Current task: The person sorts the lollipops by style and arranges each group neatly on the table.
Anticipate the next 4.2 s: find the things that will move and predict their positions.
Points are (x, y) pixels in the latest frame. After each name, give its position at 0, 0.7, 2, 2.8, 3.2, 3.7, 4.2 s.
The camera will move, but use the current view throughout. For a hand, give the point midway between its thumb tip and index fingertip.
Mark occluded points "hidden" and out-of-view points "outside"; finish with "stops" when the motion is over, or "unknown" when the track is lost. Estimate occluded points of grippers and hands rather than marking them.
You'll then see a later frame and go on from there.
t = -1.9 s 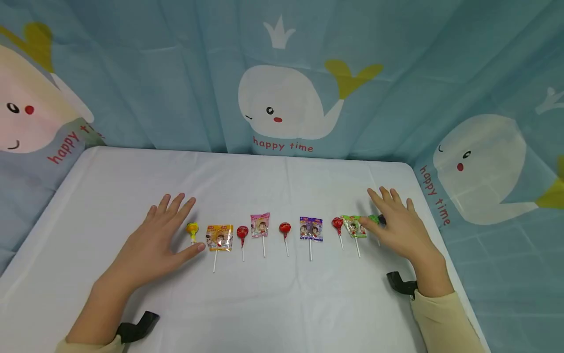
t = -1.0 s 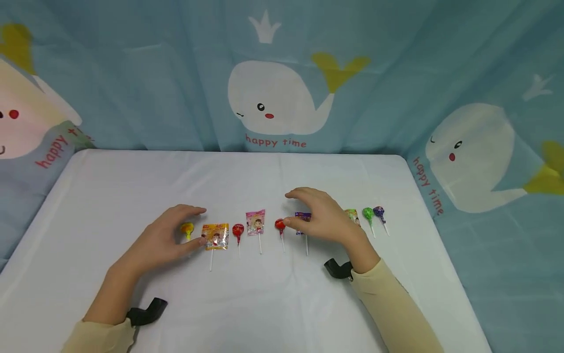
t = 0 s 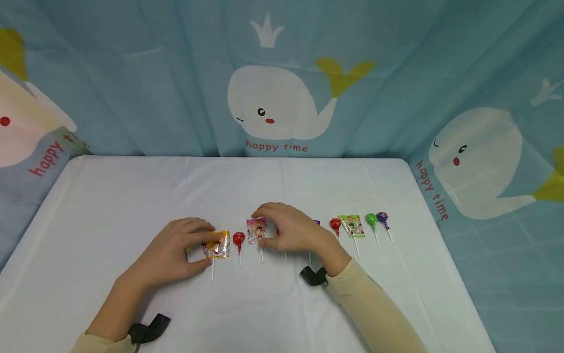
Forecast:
flat lollipop in orange wrapper: (216, 245) (215, 242) (204, 197) stops
left hand: (207, 251) (207, 247) (196, 202) (196, 203) (199, 211) stops

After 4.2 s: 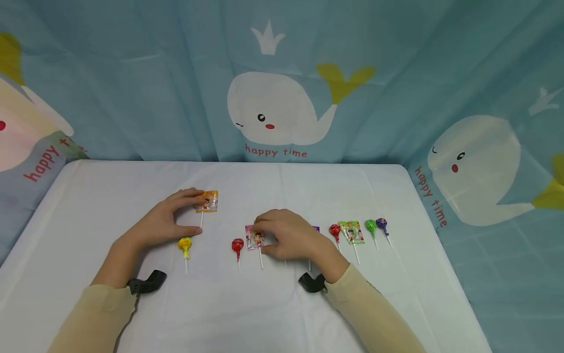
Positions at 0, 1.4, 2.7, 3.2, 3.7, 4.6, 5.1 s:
flat lollipop in pink wrapper: (256, 237) (255, 234) (247, 224) (237, 213) (233, 202) (224, 201) (223, 202)
right hand: (250, 241) (249, 238) (241, 227) (232, 217) (227, 205) (219, 201) (216, 202)

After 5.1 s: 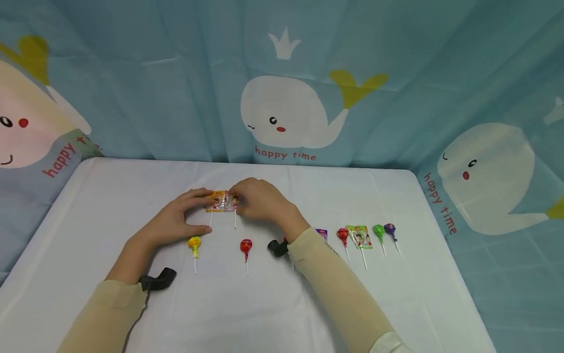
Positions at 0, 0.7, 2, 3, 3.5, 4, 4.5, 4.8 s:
right hand: (226, 202) (226, 205) (233, 213) (262, 218) (281, 220) (294, 227) (301, 236) (305, 240)

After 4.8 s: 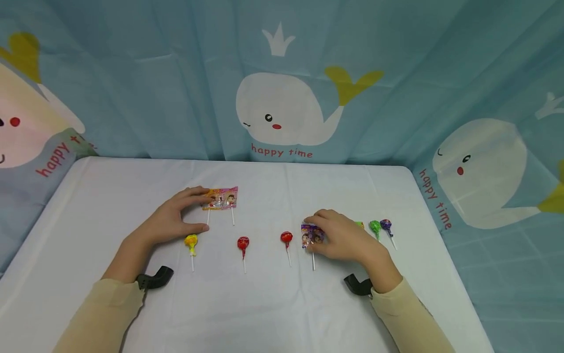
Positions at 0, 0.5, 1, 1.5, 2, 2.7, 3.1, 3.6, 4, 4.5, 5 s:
right hand: (301, 237) (302, 240) (302, 242) (301, 243) (301, 243) (301, 243) (301, 244) (301, 241) (302, 239) (300, 236) (298, 227)

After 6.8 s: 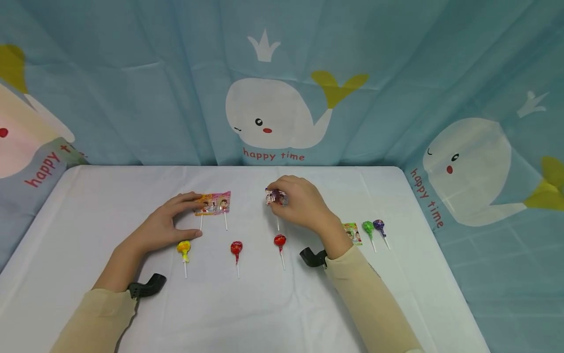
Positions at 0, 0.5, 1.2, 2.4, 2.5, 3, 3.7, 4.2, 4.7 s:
flat lollipop in purple wrapper: (276, 197) (267, 193) (249, 193) (238, 197) stops
right hand: (263, 198) (255, 195) (237, 193) (226, 199) (225, 199) (226, 202) (228, 202) (232, 206) (241, 208)

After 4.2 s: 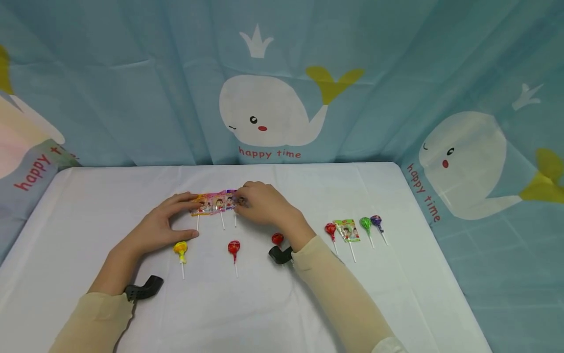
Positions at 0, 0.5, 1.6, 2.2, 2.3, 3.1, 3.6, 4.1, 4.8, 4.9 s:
right hand: (229, 206) (237, 207) (262, 216) (276, 219) (278, 220) (295, 220) (306, 223) (317, 226) (336, 228) (337, 229)

